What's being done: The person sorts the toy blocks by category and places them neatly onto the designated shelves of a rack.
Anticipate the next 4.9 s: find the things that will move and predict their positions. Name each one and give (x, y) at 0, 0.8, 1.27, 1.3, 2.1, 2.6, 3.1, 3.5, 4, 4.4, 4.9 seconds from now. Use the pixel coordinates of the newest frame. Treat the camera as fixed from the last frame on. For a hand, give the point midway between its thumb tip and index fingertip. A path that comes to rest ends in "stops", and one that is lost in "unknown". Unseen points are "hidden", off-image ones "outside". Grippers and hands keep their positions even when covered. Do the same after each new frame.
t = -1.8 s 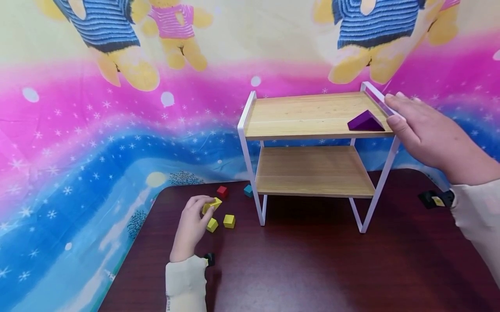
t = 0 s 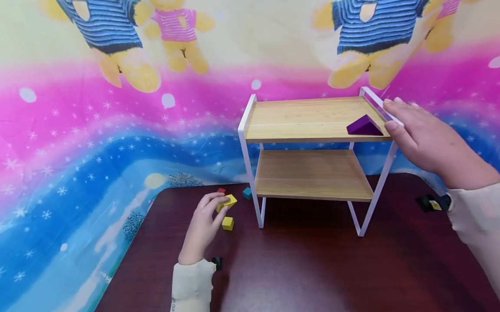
yellow triangular block: (227, 202) (236, 199) (243, 199) (244, 199) (255, 201) (263, 194) (273, 184) (279, 175) (283, 161) (286, 150) (294, 137)
left hand: (232, 205) (239, 203) (245, 204) (246, 204) (258, 207) (265, 201) (275, 192) (281, 183) (285, 167) (287, 156) (294, 141)

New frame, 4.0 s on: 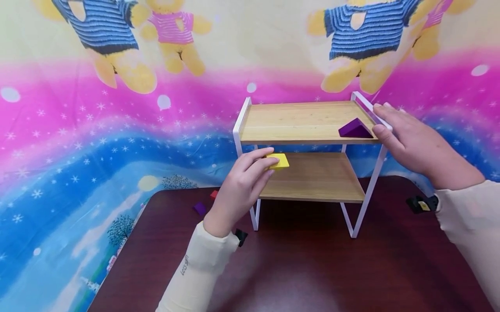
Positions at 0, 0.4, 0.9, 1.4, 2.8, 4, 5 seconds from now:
yellow triangular block: (278, 161) (281, 151) (289, 138) (297, 131) (315, 128) (322, 132) (316, 130)
left hand: (280, 168) (282, 156) (289, 142) (296, 132) (318, 128) (328, 128) (317, 126)

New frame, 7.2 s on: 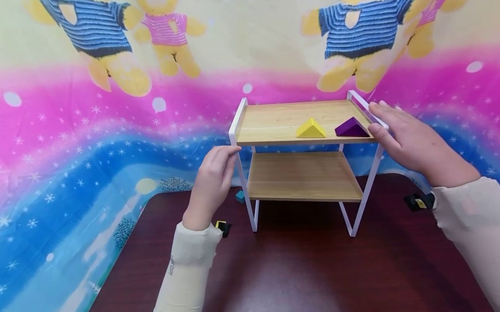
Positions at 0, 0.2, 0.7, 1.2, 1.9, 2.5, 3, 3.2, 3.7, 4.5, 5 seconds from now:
left hand: (241, 153) (235, 155) (223, 163) (219, 180) (208, 193) (207, 201) (206, 204) (205, 207) (202, 210) stops

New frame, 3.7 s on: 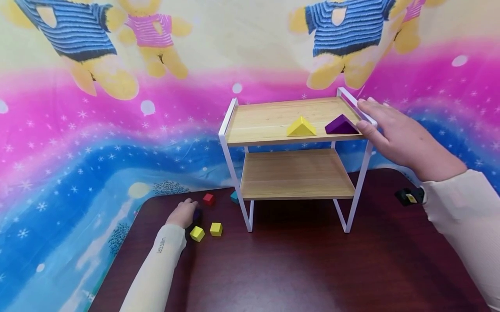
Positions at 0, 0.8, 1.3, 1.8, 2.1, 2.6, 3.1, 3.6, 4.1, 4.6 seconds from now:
purple triangular block: (197, 213) (197, 213) (193, 213) (193, 214) (192, 214) (193, 214) (194, 212) (195, 209) (194, 206) (195, 201)
left hand: (196, 212) (195, 212) (195, 215) (194, 216) (193, 216) (195, 215) (197, 213) (198, 210) (198, 206) (200, 202)

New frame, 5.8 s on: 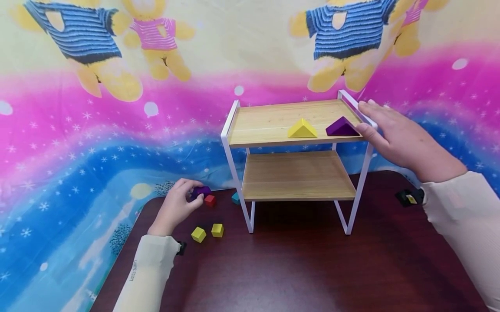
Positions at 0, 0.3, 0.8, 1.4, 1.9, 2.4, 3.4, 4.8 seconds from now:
purple triangular block: (201, 192) (202, 190) (204, 179) (204, 173) (204, 169) (206, 161) (223, 149) (247, 134)
left hand: (205, 192) (206, 190) (207, 179) (206, 174) (206, 170) (207, 163) (225, 152) (249, 135)

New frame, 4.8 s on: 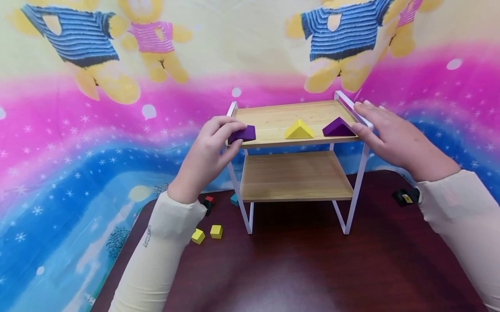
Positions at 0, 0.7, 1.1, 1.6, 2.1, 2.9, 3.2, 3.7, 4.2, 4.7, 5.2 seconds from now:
left hand: (246, 135) (254, 131) (255, 132) (256, 134) (254, 135) (243, 146) (239, 154) (232, 166) (229, 182) (225, 194) (220, 205)

